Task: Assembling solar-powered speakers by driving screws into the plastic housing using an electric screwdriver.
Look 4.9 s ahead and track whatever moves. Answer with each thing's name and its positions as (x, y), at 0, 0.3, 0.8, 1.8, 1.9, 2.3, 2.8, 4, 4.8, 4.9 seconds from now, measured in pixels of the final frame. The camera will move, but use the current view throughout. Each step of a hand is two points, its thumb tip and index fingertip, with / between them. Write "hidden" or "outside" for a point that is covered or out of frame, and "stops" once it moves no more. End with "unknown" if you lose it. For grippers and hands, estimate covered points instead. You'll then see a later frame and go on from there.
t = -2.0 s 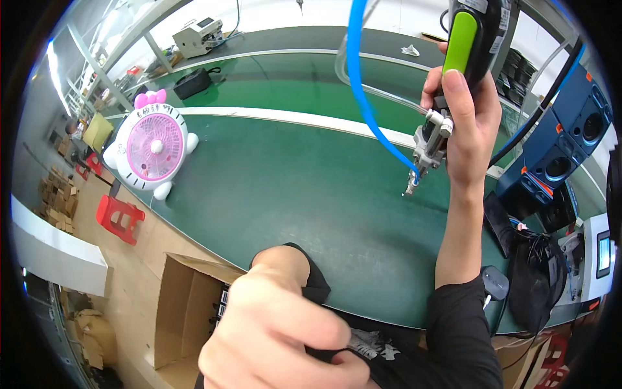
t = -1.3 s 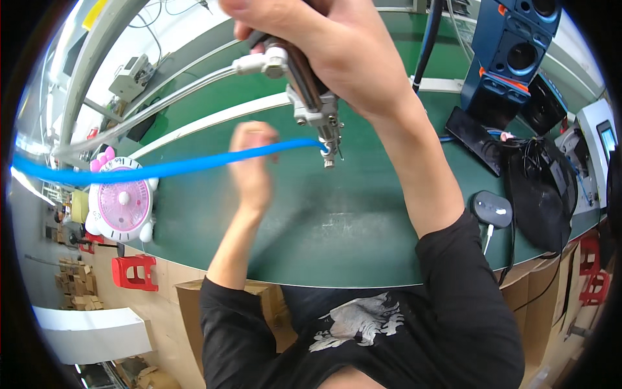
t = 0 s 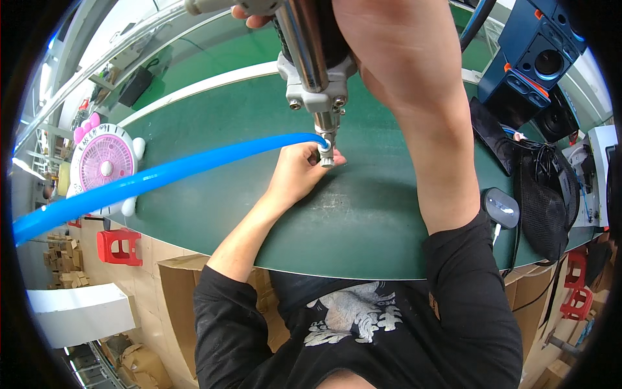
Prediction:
black and green electric screwdriver: hidden hidden hidden (307, 48) (308, 48) (305, 54) (317, 31) outside outside outside
left hand: (337, 159)/(333, 160) (355, 199)/(360, 202) (335, 204)/(335, 192) (339, 155)/(336, 150) (339, 155)/(336, 149) (334, 152)/(334, 151) (328, 152)/(328, 149) (306, 127)/(305, 107) (329, 140)/(308, 97) (330, 139)/(313, 98)

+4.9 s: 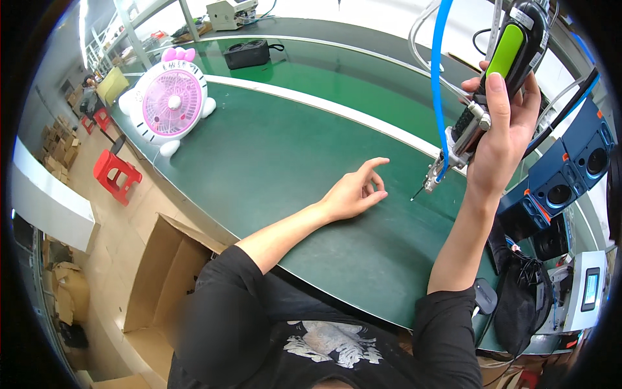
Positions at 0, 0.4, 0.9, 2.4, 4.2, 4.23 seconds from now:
black and green electric screwdriver: (494, 86) (496, 89) (457, 117) (483, 92) (486, 82) (486, 82)
left hand: (384, 195)/(387, 159) (381, 185)/(382, 164) (383, 210)/(385, 196) (385, 209)/(385, 204) (377, 190)/(370, 191) (376, 187)/(369, 190)
right hand: (489, 74)/(508, 59) (498, 77)/(518, 61) (475, 66)/(485, 43) (487, 81)/(476, 64) (486, 73)/(481, 60) (486, 74)/(481, 60)

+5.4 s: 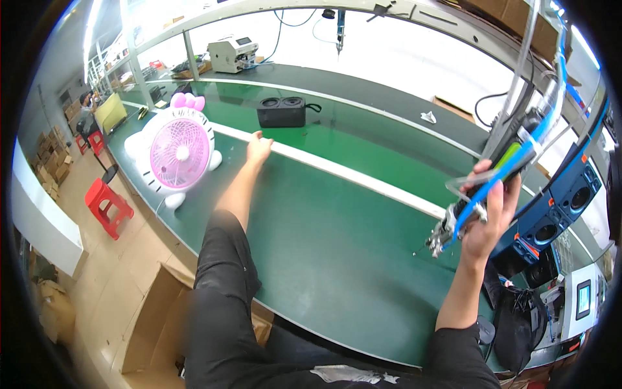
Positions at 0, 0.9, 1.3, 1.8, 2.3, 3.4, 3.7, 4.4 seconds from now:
black and green electric screwdriver: (486, 183) (484, 205) (482, 196) (481, 170) (462, 199) (468, 195) (490, 204) (479, 223)
black solar speaker with strap: (282, 112) (282, 112) (296, 107) (328, 178) (324, 342) (335, 305) (343, 312) (351, 318)
left hand: (272, 139)/(259, 131) (291, 133)/(263, 108) (297, 136)/(278, 105) (269, 210)/(270, 181) (268, 344)/(317, 357) (333, 351)/(281, 321) (323, 339)/(294, 307) (333, 346)/(313, 306)
right hand: (495, 180)/(496, 159) (505, 197)/(516, 165) (498, 195)/(506, 159) (474, 175)/(482, 150) (478, 161)/(478, 138) (488, 161)/(473, 150) (536, 171)/(502, 150) (552, 171)/(495, 162)

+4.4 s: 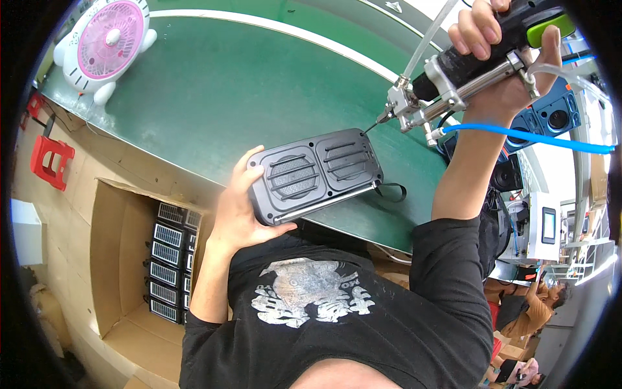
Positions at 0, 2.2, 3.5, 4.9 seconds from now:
black and green electric screwdriver: (478, 58) (507, 94) (514, 176) (490, 106)
black solar speaker with strap: (315, 176) (358, 188) (357, 188) (374, 188)
left hand: (293, 224)/(265, 165) (338, 233)/(318, 178) (338, 231)/(321, 181) (358, 231)/(334, 157)

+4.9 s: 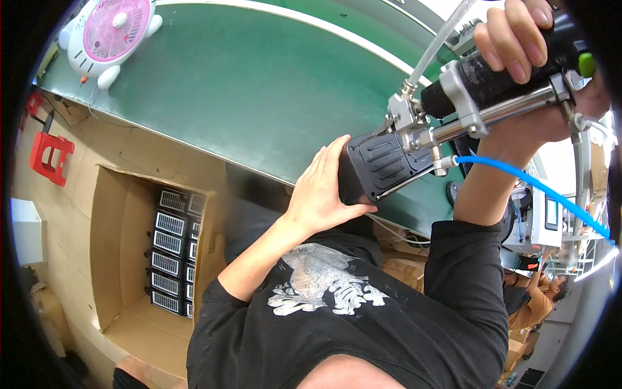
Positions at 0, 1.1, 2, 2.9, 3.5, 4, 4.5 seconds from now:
black and green electric screwdriver: (498, 76) (529, 153) hidden (489, 63) (485, 68) (495, 70) (493, 71)
black solar speaker with strap: (384, 165) (386, 162) (328, 140) (322, 139) (328, 137) (326, 134) (319, 138)
left hand: (369, 209)/(345, 133) (368, 209)/(346, 137) (295, 182)/(273, 104) (351, 125)/(343, 111) (340, 163)/(350, 112) (341, 159)/(347, 112) (345, 117)/(339, 111)

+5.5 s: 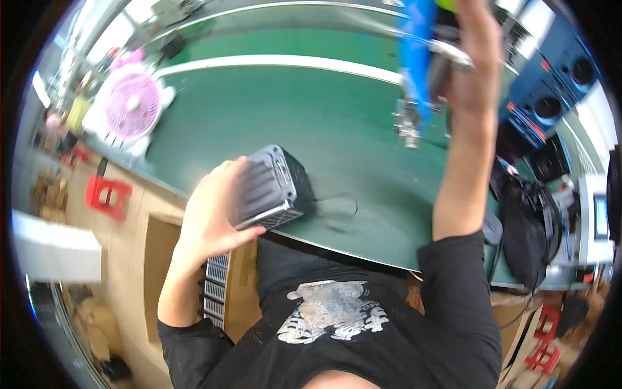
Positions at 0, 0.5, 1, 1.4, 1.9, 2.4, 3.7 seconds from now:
black and green electric screwdriver: (437, 53) (471, 51) (484, 51) (507, 81) (507, 82) (506, 82) (444, 80)
black solar speaker with strap: (267, 190) (172, 273) (222, 275) (226, 246) (217, 253) (225, 236) hidden
left hand: (256, 225)/(239, 157) (177, 280)/(149, 272) (224, 277)/(204, 268) (221, 243)/(225, 245) (210, 253)/(218, 250) (219, 235)/(224, 235) (387, 213)/(395, 191)

